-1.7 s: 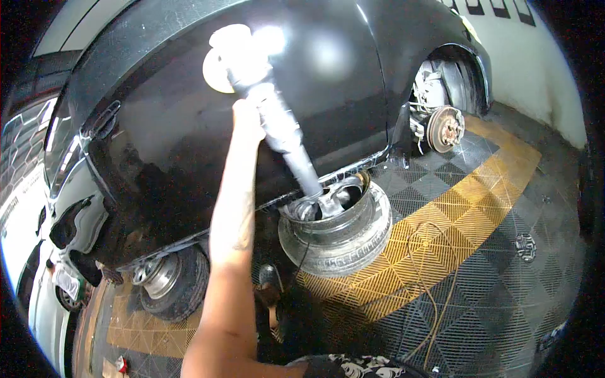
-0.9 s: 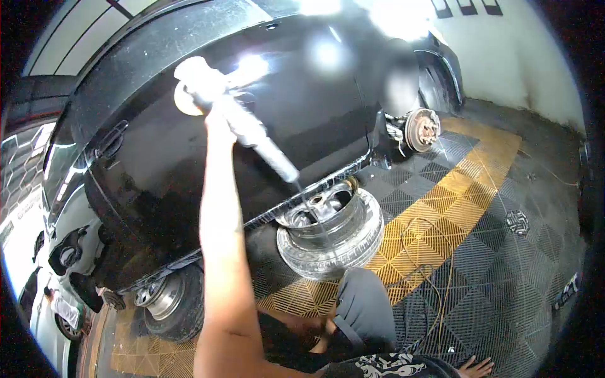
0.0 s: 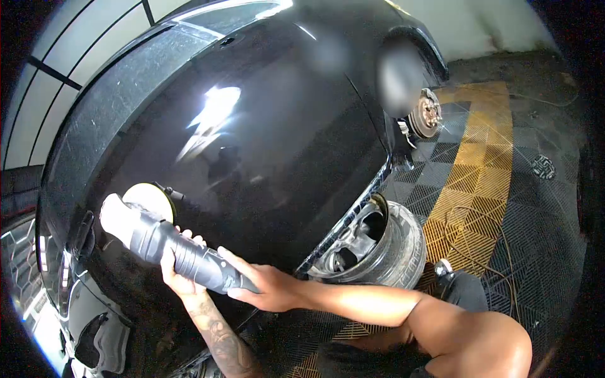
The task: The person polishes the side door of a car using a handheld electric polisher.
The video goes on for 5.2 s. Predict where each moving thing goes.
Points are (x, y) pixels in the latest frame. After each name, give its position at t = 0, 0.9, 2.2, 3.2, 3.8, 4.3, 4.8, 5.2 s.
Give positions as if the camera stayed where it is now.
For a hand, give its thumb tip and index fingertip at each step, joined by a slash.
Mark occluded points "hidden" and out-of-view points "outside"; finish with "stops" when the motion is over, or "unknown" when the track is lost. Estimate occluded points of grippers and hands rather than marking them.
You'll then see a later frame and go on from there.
grey electric polisher with yellow pad: (170, 244) (328, 79) (205, 191) (312, 119) (193, 231) (296, 157) (358, 127) (293, 161)
left hand: (164, 251)/(175, 225) (322, 68)/(297, 73) (131, 131)/(130, 120) (282, 50)/(276, 42) (128, 174)/(127, 166) (250, 86)/(247, 80) (339, 69)/(335, 66) (245, 92)/(248, 97)
right hand: (233, 294)/(224, 247) (351, 112)/(352, 99) (290, 252)/(279, 222) (369, 196)/(360, 175) (281, 281)/(269, 254) (357, 224)/(349, 204) (396, 198)/(387, 184) (349, 236)/(341, 221)

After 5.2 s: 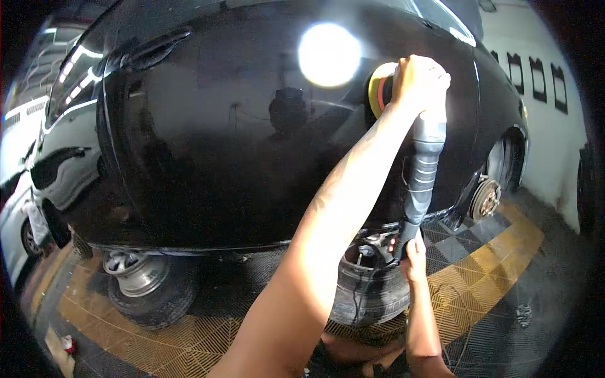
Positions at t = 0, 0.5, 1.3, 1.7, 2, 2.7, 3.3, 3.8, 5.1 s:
grey electric polisher with yellow pad: (427, 151) (333, 138) (447, 158) (464, 173) (412, 163) (349, 178) (463, 191) (365, 184) (400, 213)
left hand: (444, 76)/(440, 80) (325, 52)/(323, 60) (467, 113)/(460, 110) (485, 130)/(484, 125) (422, 96)/(416, 90) (349, 105)/(350, 96) (491, 157)/(487, 155) (404, 124)/(403, 115) (449, 186)/(446, 183)
right hand: (412, 240)/(406, 223) (342, 242)/(339, 225) (429, 236)/(422, 220) (443, 239)/(434, 227) (402, 244)/(401, 225) (355, 258)/(356, 235) (436, 244)/(427, 239) (325, 267)/(334, 253) (320, 269)/(323, 264)

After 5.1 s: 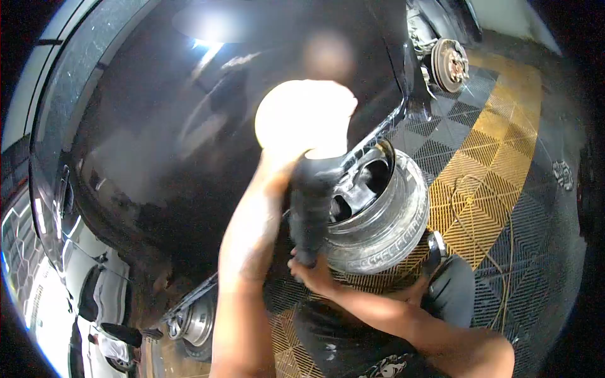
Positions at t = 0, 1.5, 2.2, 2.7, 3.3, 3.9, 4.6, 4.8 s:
grey electric polisher with yellow pad: (317, 172) (297, 195) (144, 124) outside outside (113, 153) (190, 66) (259, 18)
left hand: (323, 119)/(333, 109) (295, 150)/(298, 139) (81, 79)/(79, 76) outside outside (79, 112)/(56, 102) (159, 15)/(124, 2) outside
right hand: (289, 262)/(293, 253) (304, 274)/(307, 271) (224, 181)/(212, 113) (366, 62)/(381, 27) (338, 81)/(361, 40) (193, 208)/(185, 142) (274, 147)/(278, 81) (324, 103)/(331, 48)

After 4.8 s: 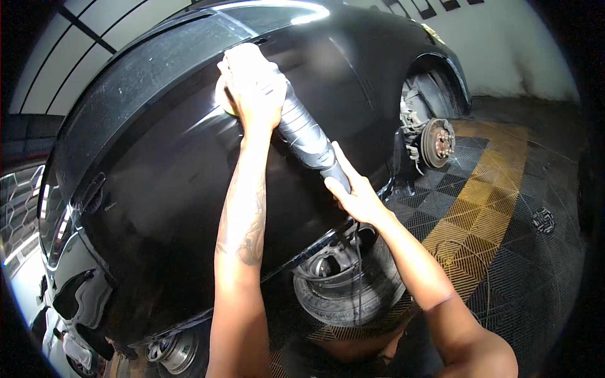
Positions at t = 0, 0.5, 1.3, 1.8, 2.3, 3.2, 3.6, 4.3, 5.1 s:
grey electric polisher with yellow pad: (295, 121) (364, 90) (235, 148) (172, 195) (216, 164) (357, 89) (345, 96) (209, 171) (206, 180)
left hand: (279, 74)/(261, 52) (367, 51)/(341, 21) (219, 106)/(195, 88) (152, 160)/(129, 144) (195, 120)/(170, 101) (352, 48)/(335, 23) (342, 53)/(321, 24) (199, 132)/(154, 115) (187, 140)/(159, 121)
right hand: (327, 184)/(336, 146) (382, 141)/(391, 115) (277, 210)/(288, 167) (225, 245)/(225, 204) (266, 220)/(269, 181) (379, 139)/(383, 117) (370, 148)/(376, 125) (258, 224)/(264, 186) (257, 232)/(261, 193)

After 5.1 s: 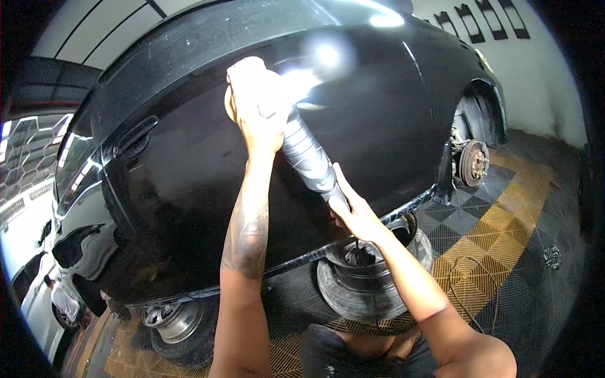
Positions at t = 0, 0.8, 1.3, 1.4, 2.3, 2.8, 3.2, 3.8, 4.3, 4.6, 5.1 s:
grey electric polisher with yellow pad: (296, 140) (427, 109) (385, 123) (361, 129) (242, 166) (374, 99) (433, 90) (353, 113) (238, 149) (258, 145) (394, 87)
left hand: (291, 95)/(266, 69) (430, 70)/(421, 52) (389, 86)/(379, 66) (363, 89)/(349, 66) (227, 131)/(202, 112) (375, 53)/(364, 39) (435, 54)/(423, 31) (353, 77)/(340, 50) (222, 114)/(200, 94) (241, 109)/(220, 84) (392, 51)/(371, 23)
right hand: (329, 202)/(336, 167) (436, 161)/(441, 142) (398, 180)/(407, 156) (379, 189)/(388, 160) (287, 223)/(291, 186) (393, 161)/(399, 135) (446, 131)/(449, 118) (372, 177)/(381, 147) (285, 212)/(288, 171) (298, 208)/(304, 168) (411, 143)/(413, 125)

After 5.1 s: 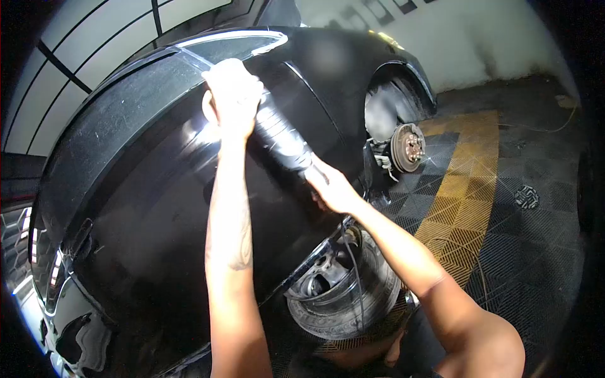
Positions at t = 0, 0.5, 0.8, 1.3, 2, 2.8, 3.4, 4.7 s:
grey electric polisher with yellow pad: (269, 126) (311, 99) (234, 169) (146, 255) (237, 169) (210, 191) (154, 264) (266, 204)
left hand: (257, 89)/(228, 69) (244, 97)/(212, 74) (214, 118)/(201, 109) (113, 229)/(88, 217) (212, 121)/(199, 110) (182, 137)/(165, 125) (126, 239)/(98, 230) (248, 155)/(238, 145)
right hand: (305, 176)/(308, 153) (340, 149)/(333, 146) (275, 221)/(280, 188) (198, 294)/(189, 256) (281, 220)/(284, 187) (249, 235)/(252, 202) (220, 302)/(209, 270) (305, 254)/(306, 227)

